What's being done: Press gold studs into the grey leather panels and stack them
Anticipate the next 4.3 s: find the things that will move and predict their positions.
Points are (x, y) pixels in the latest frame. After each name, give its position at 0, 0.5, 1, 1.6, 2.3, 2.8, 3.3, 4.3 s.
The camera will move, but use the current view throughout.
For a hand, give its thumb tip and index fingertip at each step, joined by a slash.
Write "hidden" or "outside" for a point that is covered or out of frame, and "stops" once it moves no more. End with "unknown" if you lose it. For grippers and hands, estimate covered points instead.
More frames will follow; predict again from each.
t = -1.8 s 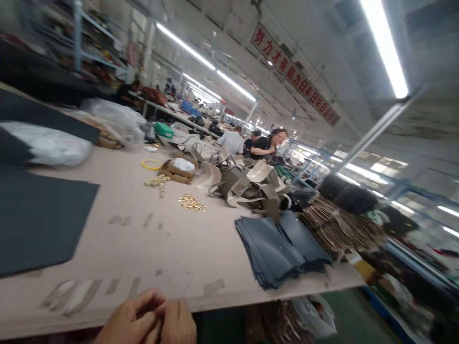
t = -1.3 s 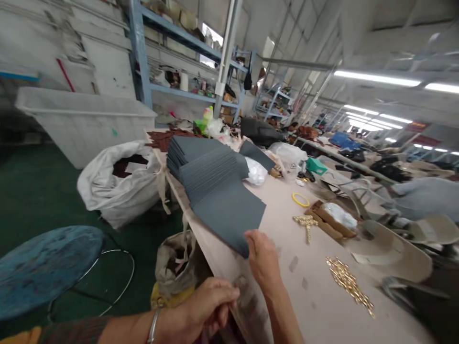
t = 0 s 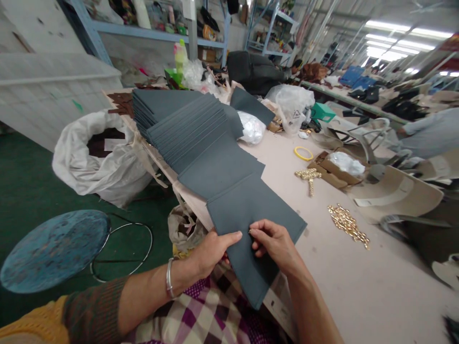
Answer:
grey leather panel: (254, 227) (276, 233) (322, 274) hidden hidden (323, 273) (314, 269) (318, 260)
left hand: (245, 235)/(245, 235) (257, 235)/(258, 235) (270, 255)/(289, 248) unknown
right hand: (252, 230)/(252, 231) (263, 229)/(271, 230) (323, 253)/(320, 254) (363, 240)/(369, 245) (381, 258)/(377, 263) (351, 254)/(347, 252) (289, 249)/(286, 255) (287, 249)/(287, 251)

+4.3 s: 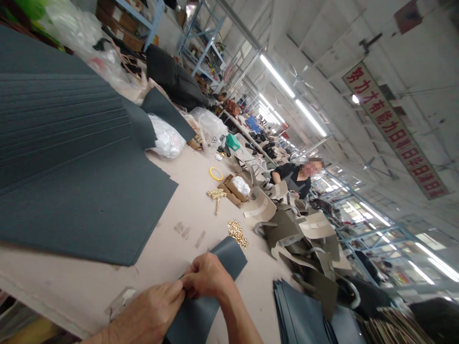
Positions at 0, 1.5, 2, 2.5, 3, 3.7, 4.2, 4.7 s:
grey leather panel: (208, 291) outside (310, 334) stops
grey leather panel: (93, 210) (93, 210) (93, 210) (93, 210) (95, 280) (113, 281) (147, 277) (192, 279)
small gold stud: hidden hidden (219, 330) hidden hidden (102, 280) hidden hidden
left hand: (157, 316)/(185, 301) outside (223, 298)/(229, 304) (86, 292)/(120, 272) outside/(26, 286) (64, 301)/(92, 301) (121, 312)/(148, 275) (133, 331)/(172, 281)
right hand: (185, 285)/(184, 288) outside outside/(229, 340) (136, 282)/(141, 272) (111, 288)/(106, 303) (99, 284)/(110, 282) (146, 269)/(155, 261) (239, 256)/(236, 251)

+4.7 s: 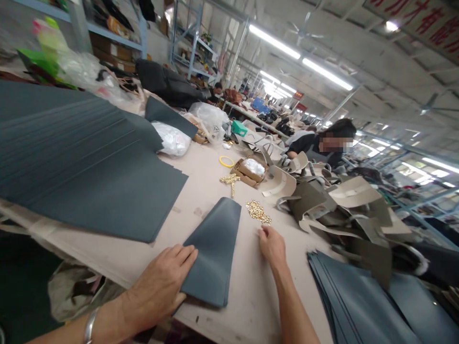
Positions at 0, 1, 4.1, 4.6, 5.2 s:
grey leather panel: (213, 250) (209, 255) (389, 342) outside (393, 337)
stack of studded grey leather panels: (349, 305) (349, 305) (349, 305) (349, 305) outside
left hand: (172, 291)/(197, 254) (167, 291)/(196, 258) (356, 310)/(343, 304) (367, 322)/(356, 313) (376, 308)/(366, 306)
right hand: (260, 231)/(258, 227) (264, 221)/(260, 225) outside outside outside

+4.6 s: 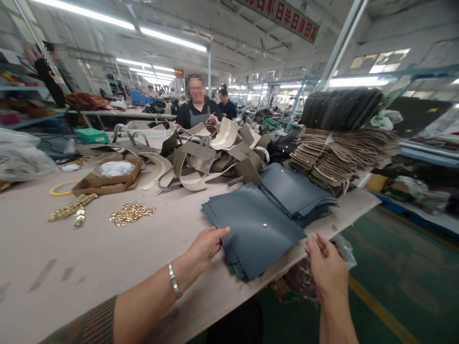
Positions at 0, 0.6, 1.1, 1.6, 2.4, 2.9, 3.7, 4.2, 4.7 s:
grey leather panel: (255, 226) (254, 219) (242, 223) (230, 247) (321, 162) (303, 180) (299, 179) (291, 176) (291, 178)
stack of studded grey leather panels: (250, 235) (251, 227) (238, 232) (226, 261) (316, 176) (301, 190) (298, 190) (291, 188) (290, 191)
small gold stud: (265, 226) (265, 220) (253, 220) (246, 240) (356, 158) (318, 176) hidden hidden hidden
left hand: (230, 229)/(226, 228) (238, 211)/(238, 214) (224, 216)/(227, 219) (212, 247)/(215, 247) (301, 153)/(293, 150) unknown
right hand: (306, 233)/(313, 229) (277, 233)/(282, 230) (268, 245)/(274, 239) (276, 264)/(269, 256) (351, 179)/(347, 175) (318, 184)/(321, 182) (301, 161)/(310, 158) (288, 162)/(298, 168) (287, 162)/(296, 165)

